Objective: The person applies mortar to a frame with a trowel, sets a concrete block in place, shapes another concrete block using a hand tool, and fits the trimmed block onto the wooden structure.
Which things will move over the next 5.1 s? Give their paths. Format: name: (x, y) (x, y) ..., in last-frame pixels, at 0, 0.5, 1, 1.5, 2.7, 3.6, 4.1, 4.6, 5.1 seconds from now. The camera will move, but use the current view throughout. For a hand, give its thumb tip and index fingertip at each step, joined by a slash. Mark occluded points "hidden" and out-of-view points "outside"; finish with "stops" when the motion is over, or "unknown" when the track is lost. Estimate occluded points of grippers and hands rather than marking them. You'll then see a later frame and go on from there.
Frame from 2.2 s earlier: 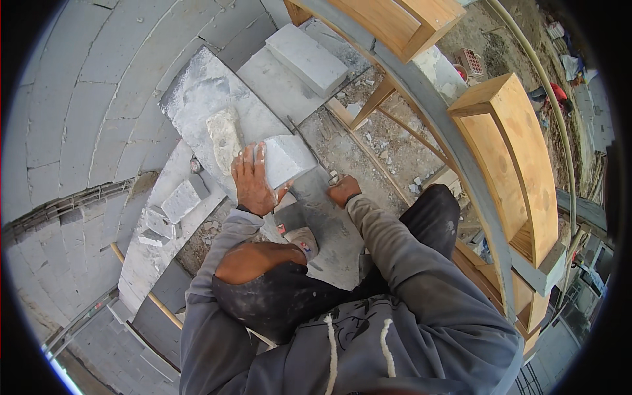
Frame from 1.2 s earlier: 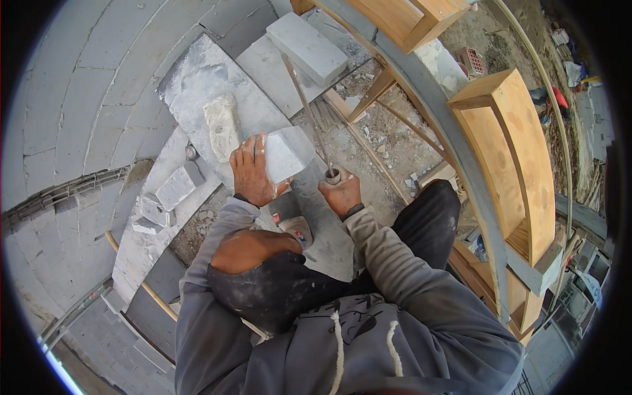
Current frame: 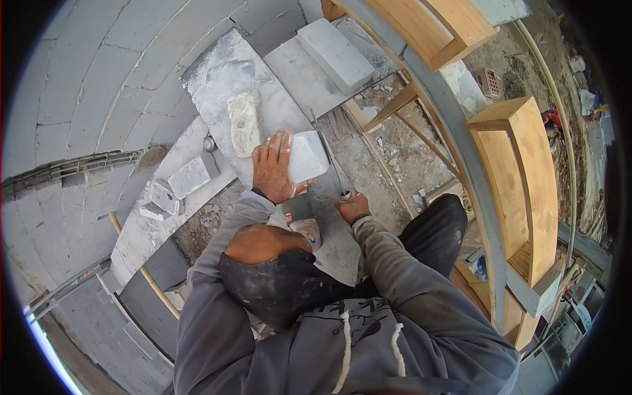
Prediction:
grey concrete block: (306, 156) (249, 171) (255, 167) (399, 43) (507, 57) (500, 59) (502, 59) (496, 70) (281, 141)
machete with wooden handle: (332, 158) (274, 127) (215, 190) stops
left hand: (305, 179)/(285, 132) (225, 188)/(221, 176) (211, 194)/(222, 178) (215, 110)/(220, 71) (297, 183)/(281, 144) (307, 189)/(286, 153) (320, 191)/(298, 150) (296, 195)/(274, 121) (204, 153)/(231, 138)
right hand: (336, 200)/(342, 194) (320, 160)/(329, 150) (293, 133)/(289, 129) (447, 79)/outside (525, 46)/(536, 14) (519, 58)/(536, 20) (522, 59)/(537, 20) (597, 128)/(557, 30) (337, 98)/(320, 95)

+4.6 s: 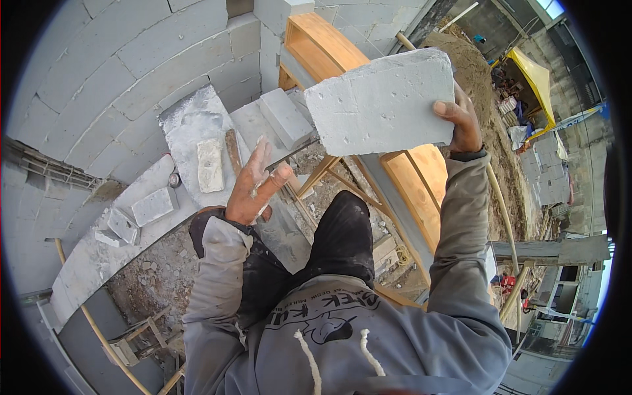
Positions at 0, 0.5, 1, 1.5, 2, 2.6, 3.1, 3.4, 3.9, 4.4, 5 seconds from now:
grey concrete block: (380, 104) (257, 159) (212, 214) (219, 218) (252, 211) (266, 196) (272, 194) stops
machete with wooden handle: (236, 160) (236, 160) (239, 168) (247, 154) (266, 171) (309, 171) (292, 176) (292, 173) (288, 154) (293, 173) (286, 158)
left hand: (280, 168)/(260, 139) (217, 147)/(220, 154) (190, 200)/(191, 211) (196, 206)/(200, 219) (234, 202)/(224, 221) (253, 187)/(224, 188) (260, 183)/(250, 188) stops
right hand: (432, 106)/(422, 75) (295, 135)/(282, 135) (248, 193)/(257, 192) (266, 179)/(271, 169) (274, 201)/(276, 197) (308, 210)/(314, 209) (302, 207)/(309, 213) (304, 200)/(307, 213) (305, 191)/(304, 206) (304, 197)/(304, 210) (299, 193)/(297, 203)

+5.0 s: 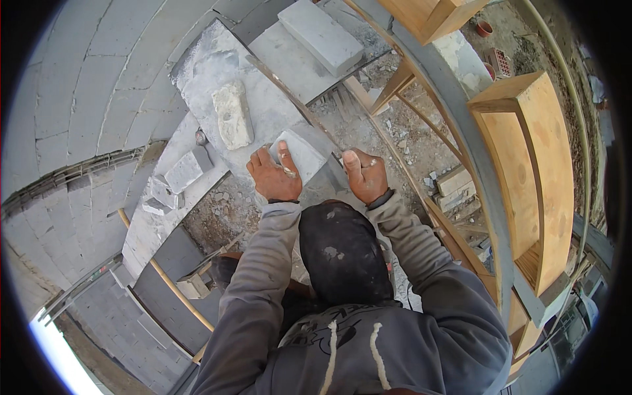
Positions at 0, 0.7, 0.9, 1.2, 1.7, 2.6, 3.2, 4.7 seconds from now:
grey concrete block: (302, 153) (303, 154) (309, 158) (310, 156) (309, 159) (304, 158) (312, 157) (256, 194)
machete with wooden handle: (306, 112) (317, 103) (323, 138) (325, 139) (324, 139) (320, 121) (330, 145) (272, 116)
left hand: (282, 144)/(269, 148) (282, 149)/(270, 149) (287, 146)/(275, 144) (290, 147)/(279, 144) (290, 148)/(278, 145) (289, 150)/(275, 146) (292, 148)/(279, 144) (234, 209)/(226, 193)
right hand: (340, 153)/(342, 161) (347, 148)/(345, 159) (348, 160)/(354, 173) (350, 167)/(349, 175) (343, 166)/(344, 173) (347, 156)/(346, 171) (350, 172)/(352, 180) (309, 140)/(312, 118)

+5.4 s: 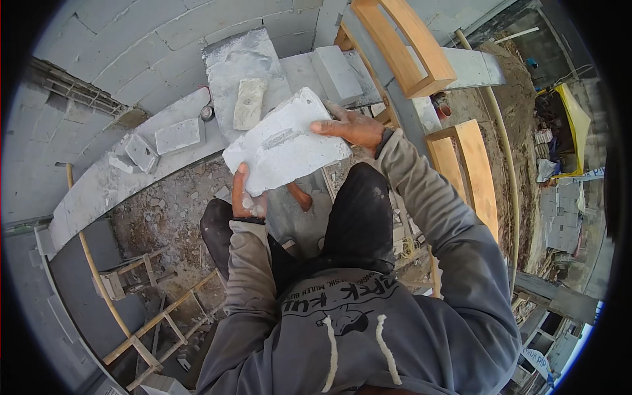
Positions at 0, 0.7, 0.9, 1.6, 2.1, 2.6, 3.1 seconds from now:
grey concrete block: (285, 142) (467, 91) (465, 87) (453, 89) (452, 93) stops
left hand: (238, 168)/(248, 152) (265, 180)/(267, 173) (258, 184)/(261, 179) (262, 193)/(262, 185) (269, 191)/(267, 185) (274, 192)/(269, 185) (280, 194)/(274, 187)
right hand: (317, 122)/(320, 107) (478, 80)/(488, 61) (480, 78)/(490, 60) (463, 85)/(478, 71) (462, 88)/(477, 78) (466, 90)/(478, 79) (466, 92)/(480, 81)

